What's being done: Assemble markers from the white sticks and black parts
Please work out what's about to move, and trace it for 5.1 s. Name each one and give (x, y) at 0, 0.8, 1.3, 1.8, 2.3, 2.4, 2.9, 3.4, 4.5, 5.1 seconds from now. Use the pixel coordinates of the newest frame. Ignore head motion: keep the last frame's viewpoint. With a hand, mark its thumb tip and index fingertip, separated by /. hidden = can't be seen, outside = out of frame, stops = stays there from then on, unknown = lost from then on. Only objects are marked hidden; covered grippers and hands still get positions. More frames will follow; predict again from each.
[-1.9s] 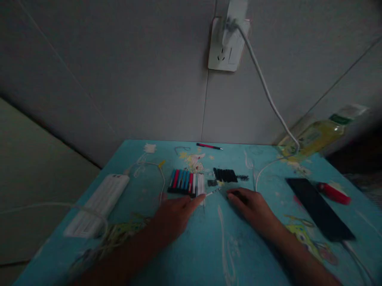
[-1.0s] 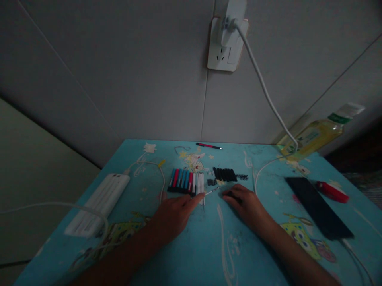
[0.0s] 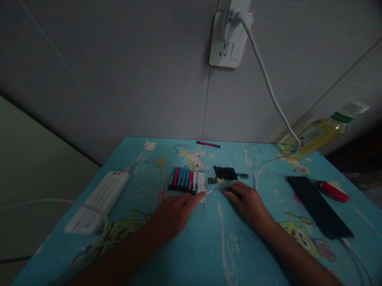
white pen refill stick: (212, 191) (212, 191) (212, 192) (211, 192) (213, 194) (213, 197) (215, 193) (203, 177) stops
black pen grip sleeve: (237, 194) (236, 186) (239, 193) (241, 192) (237, 185) stops
left hand: (188, 205)/(203, 193) (188, 205)/(203, 194) (188, 206)/(204, 194) (188, 207)/(203, 195) (189, 210)/(205, 197) (190, 211)/(206, 199) (188, 209)/(204, 196) (184, 197)/(195, 183) stops
right hand: (227, 192)/(223, 192) (236, 185)/(235, 176) (233, 193)/(228, 185) (238, 193)/(232, 182) (227, 201)/(220, 188) (225, 203)/(218, 193) (232, 193)/(227, 189) (232, 191)/(227, 188) (223, 191)/(220, 186) (219, 184)/(215, 178)

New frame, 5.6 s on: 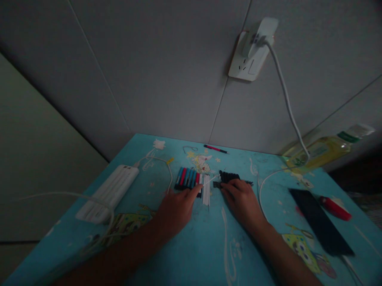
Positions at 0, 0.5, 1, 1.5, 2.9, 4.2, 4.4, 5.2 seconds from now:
white pen refill stick: (209, 180) (209, 181) (209, 181) (220, 189) hidden hidden hidden hidden
left hand: (190, 198)/(201, 185) (190, 199)/(201, 186) (190, 198)/(201, 185) (199, 212)/(213, 199) (203, 211)/(204, 206) (197, 205)/(199, 206) (199, 208)/(199, 210) (204, 209)/(206, 198)
right hand: (225, 190)/(221, 185) (226, 191)/(222, 185) (226, 192)/(222, 186) (221, 199)/(214, 189) (213, 209)/(207, 201) (213, 209)/(205, 200) (211, 215)/(206, 204) (213, 213)/(208, 209)

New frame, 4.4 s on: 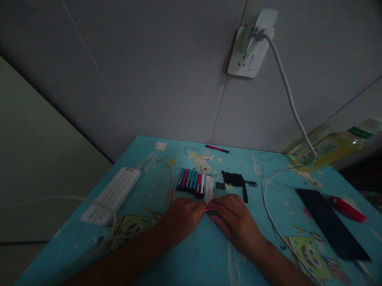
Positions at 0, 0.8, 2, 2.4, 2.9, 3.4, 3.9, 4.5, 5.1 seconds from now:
red pen barrel: (208, 210) (208, 207) (206, 197) (182, 170) (180, 171) stops
left hand: (201, 210)/(202, 211) (206, 211)/(207, 199) (202, 201)/(205, 196) (180, 176)/(182, 167) (179, 179)/(181, 170) (179, 180)/(179, 175) stops
right hand: (213, 217)/(208, 206) (216, 216)/(210, 211) (226, 206)/(218, 196) (227, 205)/(220, 200) (226, 205)/(222, 204) (226, 205)/(222, 204) (227, 205)/(222, 203) (231, 200)/(224, 196) (231, 201)/(226, 196)

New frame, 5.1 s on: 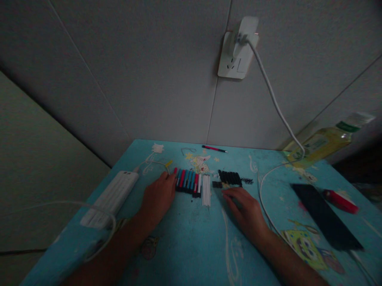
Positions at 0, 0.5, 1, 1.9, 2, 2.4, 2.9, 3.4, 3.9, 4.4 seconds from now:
left hand: (176, 180)/(176, 178) (175, 181)/(178, 175) (196, 199)/(202, 183) (198, 198)/(202, 186) (198, 196)/(202, 186) (197, 196)/(202, 185) (198, 196)/(201, 185) (199, 200)/(201, 188) stops
right hand: (228, 198)/(222, 194) (229, 194)/(224, 192) (228, 195)/(223, 194) (227, 196)/(222, 195) (227, 196)/(222, 195) (227, 196)/(222, 195) (226, 187)/(223, 184) (220, 177)/(217, 176) (219, 178)/(215, 176) (230, 156)/(227, 152)

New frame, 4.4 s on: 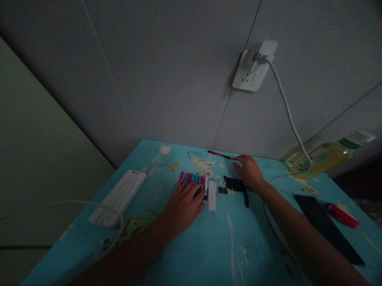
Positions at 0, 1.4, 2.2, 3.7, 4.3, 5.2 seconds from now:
red and black pen: (219, 154) (227, 206) (217, 222) (215, 218) stops
left hand: (205, 206)/(207, 194) (211, 214)/(225, 207) (212, 224)/(215, 220) (211, 221)/(213, 216) stops
right hand: (235, 164)/(232, 160) (242, 215)/(232, 211) (231, 223)/(233, 239) (232, 222)/(228, 222) (238, 220)/(232, 217) (254, 192)/(249, 188)

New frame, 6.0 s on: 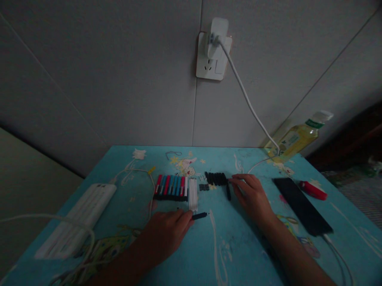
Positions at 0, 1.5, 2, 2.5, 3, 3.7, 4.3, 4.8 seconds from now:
red and black pen: (193, 217) (194, 224) (194, 223) (195, 225) (191, 219) (190, 204) (193, 207) (194, 209)
black pen grip sleeve: hidden hidden hidden hidden (205, 218) (227, 191) (229, 195) (232, 197)
left hand: (190, 221)/(192, 216) (192, 227)/(190, 225) (191, 226)/(190, 224) (191, 228)/(190, 226) (190, 223)/(195, 213) (180, 213)/(188, 208) (183, 215)/(190, 210) (184, 217)/(191, 212)
right hand: (236, 187)/(228, 181) (204, 225)/(201, 223) (202, 232)/(197, 217) (204, 229)/(201, 227) (206, 225)/(200, 218) (230, 191)/(228, 187) (226, 195)/(222, 190) (227, 195)/(225, 190)

